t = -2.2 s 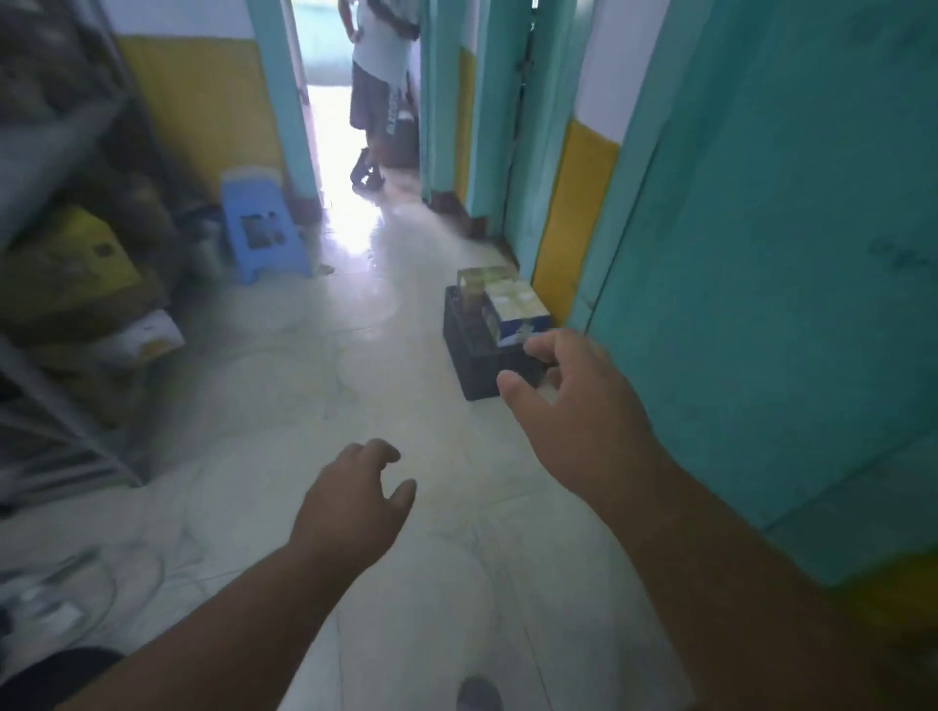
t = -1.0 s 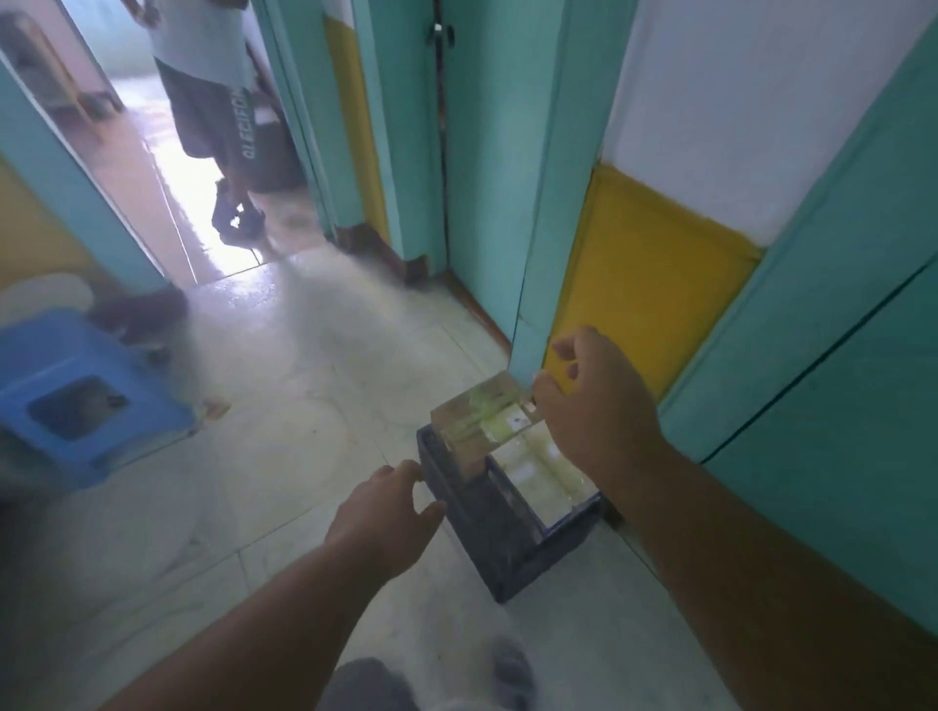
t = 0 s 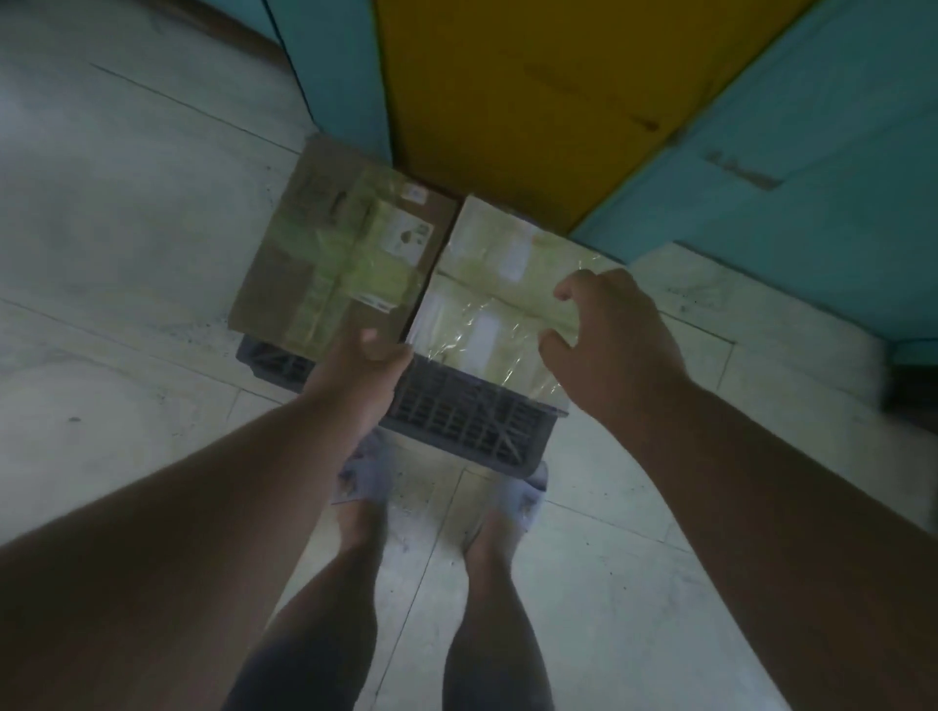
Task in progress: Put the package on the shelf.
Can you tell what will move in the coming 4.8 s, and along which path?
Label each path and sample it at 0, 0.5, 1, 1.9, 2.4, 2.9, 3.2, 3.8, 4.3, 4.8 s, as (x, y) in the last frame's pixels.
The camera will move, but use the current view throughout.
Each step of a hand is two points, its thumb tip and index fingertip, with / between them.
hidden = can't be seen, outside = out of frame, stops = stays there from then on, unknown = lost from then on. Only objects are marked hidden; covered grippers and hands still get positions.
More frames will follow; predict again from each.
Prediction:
white and blue taped carton: (506, 303) (521, 315) (643, 326) hidden hidden hidden hidden hidden hidden hidden
left hand: (412, 345)/(379, 329) (441, 331)/(427, 343) (190, 466)/(268, 436) unknown
right hand: (544, 326)/(559, 285) (585, 287)/(617, 259) unknown

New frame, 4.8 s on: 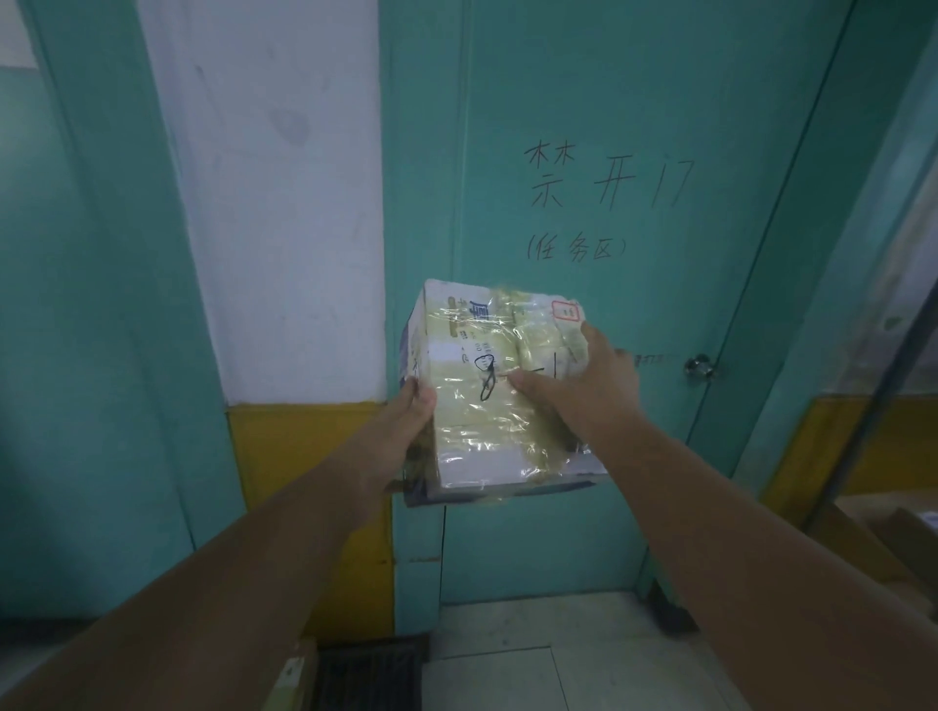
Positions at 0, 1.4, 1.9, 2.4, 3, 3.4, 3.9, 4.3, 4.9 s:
white and blue taped carton: (498, 390) (879, 646) outside outside outside outside outside outside outside
left hand: (437, 379)/(426, 376) (802, 578)/(780, 560) outside outside outside outside outside outside outside
right hand: (509, 372)/(583, 323) outside outside outside outside outside outside outside outside

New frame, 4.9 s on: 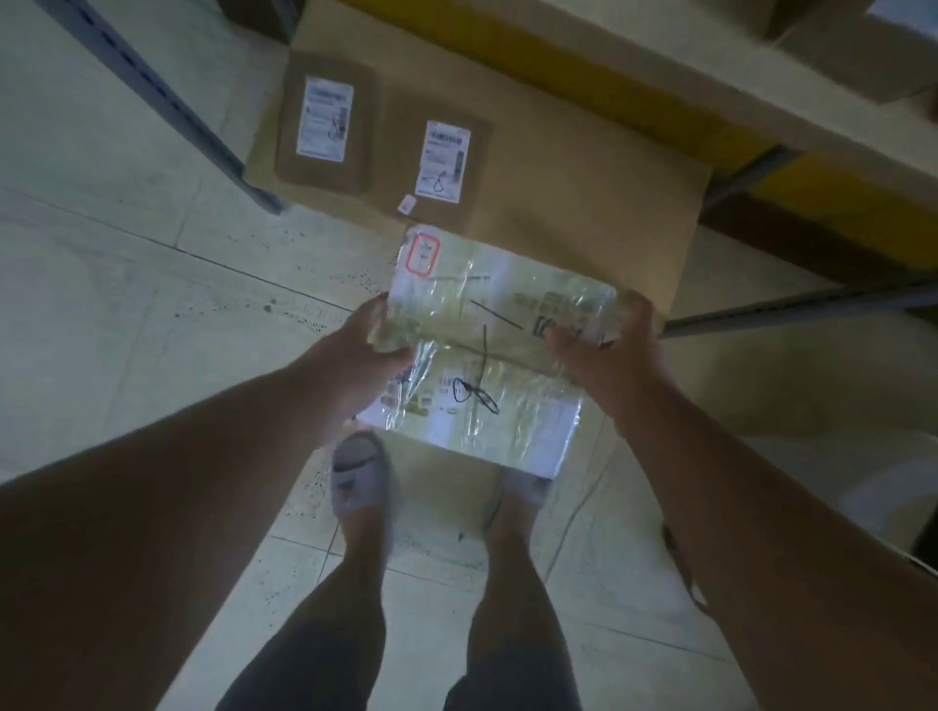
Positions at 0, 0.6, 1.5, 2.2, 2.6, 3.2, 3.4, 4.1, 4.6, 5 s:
white and blue taped carton: (488, 352) (546, 289) (571, 199) (553, 167) (553, 167) (553, 167) hidden hidden hidden hidden
left hand: (417, 349)/(396, 295) (482, 240)/(473, 215) (525, 181)/(520, 155) (497, 282)/(487, 251) (251, 384)/(218, 352) unknown
right hand: (539, 328)/(605, 296) (574, 320)/(597, 319) (593, 269)/(603, 266) (541, 276)/(572, 238) (251, 360)/(277, 247) unknown

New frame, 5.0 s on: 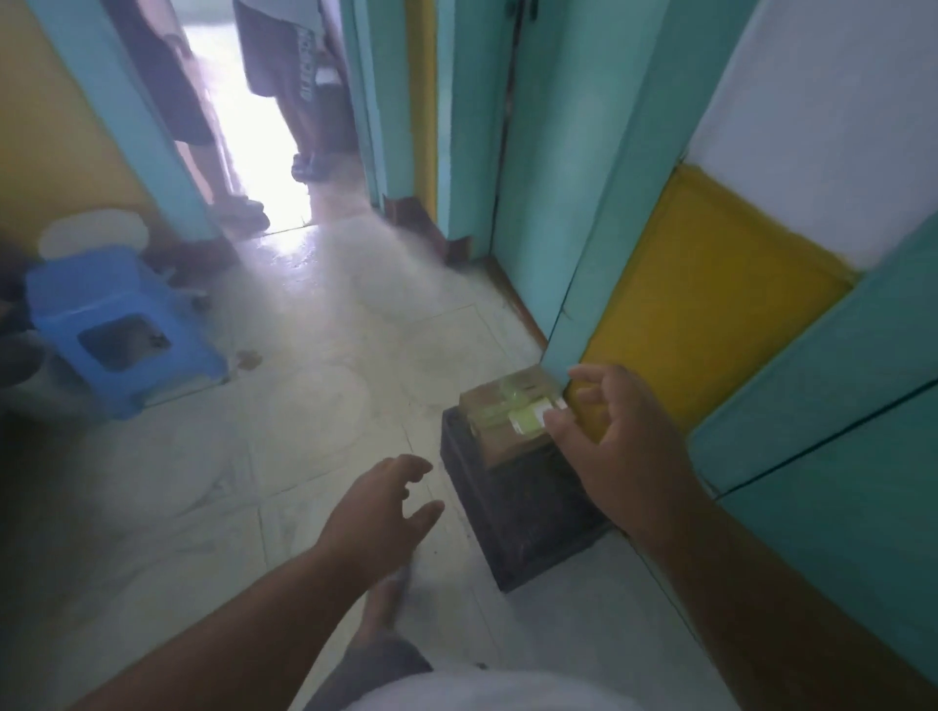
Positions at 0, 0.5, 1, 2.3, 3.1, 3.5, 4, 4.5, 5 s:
brown cardboard box with yellow tape: (513, 415) (513, 415) (513, 415) (541, 401) hidden hidden hidden hidden hidden
left hand: (441, 500)/(430, 463) (462, 394)/(461, 382) (473, 409)/(466, 404) (465, 387)/(474, 374) outside unknown
right hand: (547, 411)/(567, 376) (523, 373)/(537, 367) (534, 406)/(545, 400) (603, 419)/(640, 405) unknown

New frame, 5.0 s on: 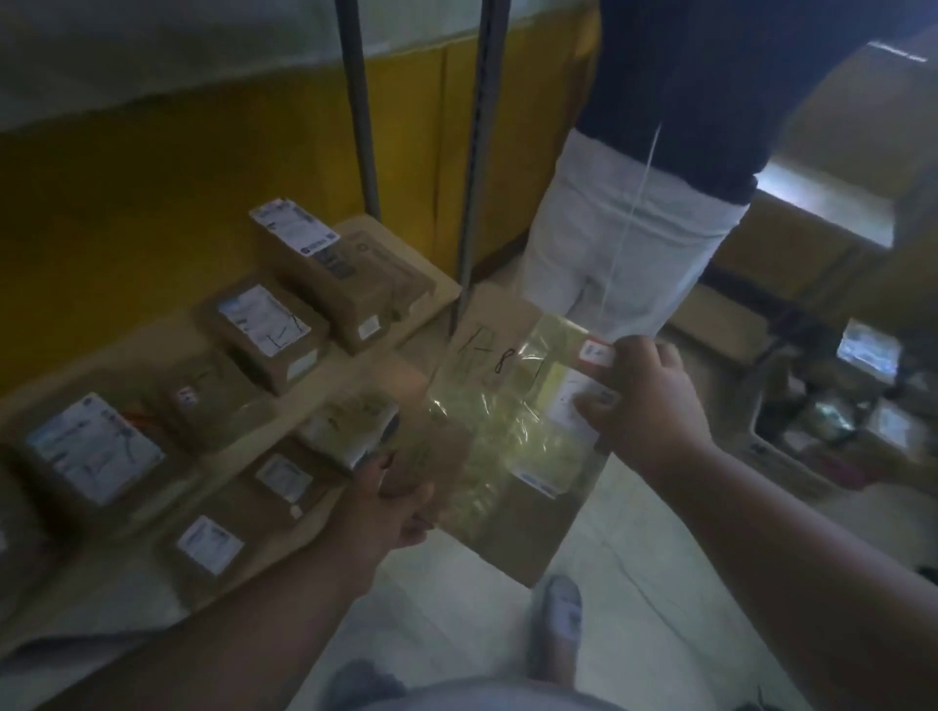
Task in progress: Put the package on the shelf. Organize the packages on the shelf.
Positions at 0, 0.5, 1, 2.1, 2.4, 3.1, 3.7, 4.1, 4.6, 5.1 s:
brown cardboard box with yellow tape: (506, 432) (493, 420) (460, 430) (429, 397) (422, 387) (419, 373) (396, 388) (392, 385) (408, 379) (408, 379)
left hand: (432, 488)/(412, 455) (449, 483)/(437, 472) (444, 468)/(433, 477) (427, 442)/(412, 444) (411, 428)/(403, 430) (390, 461)/(367, 427) (380, 473)/(359, 440) (382, 473)/(360, 440) (413, 469)/(389, 447) (498, 487)/(459, 475)
right hand: (577, 395)/(605, 351) (521, 380)/(528, 351) (473, 400)/(476, 379) (474, 414)/(466, 414) (460, 401)/(456, 397) (455, 381)/(455, 383) (425, 398)/(424, 398) (407, 415)/(411, 403) (417, 427)/(412, 412) (490, 427)/(468, 409)

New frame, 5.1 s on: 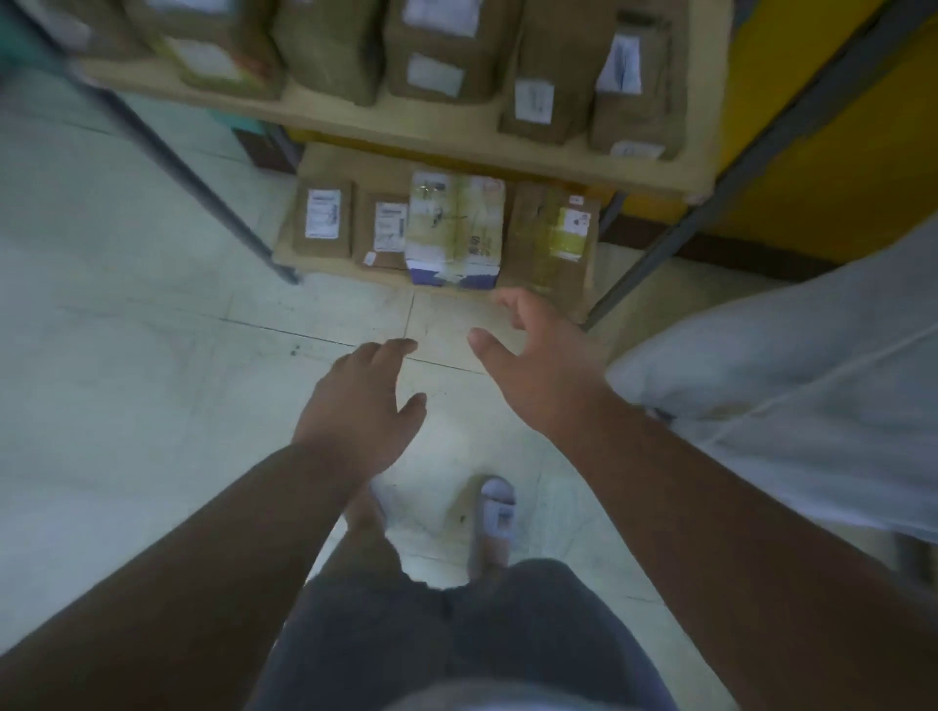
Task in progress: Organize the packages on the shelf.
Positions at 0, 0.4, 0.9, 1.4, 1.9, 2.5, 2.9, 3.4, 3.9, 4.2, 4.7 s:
left hand: (421, 393)/(411, 337) (53, 319)/(31, 205) unknown

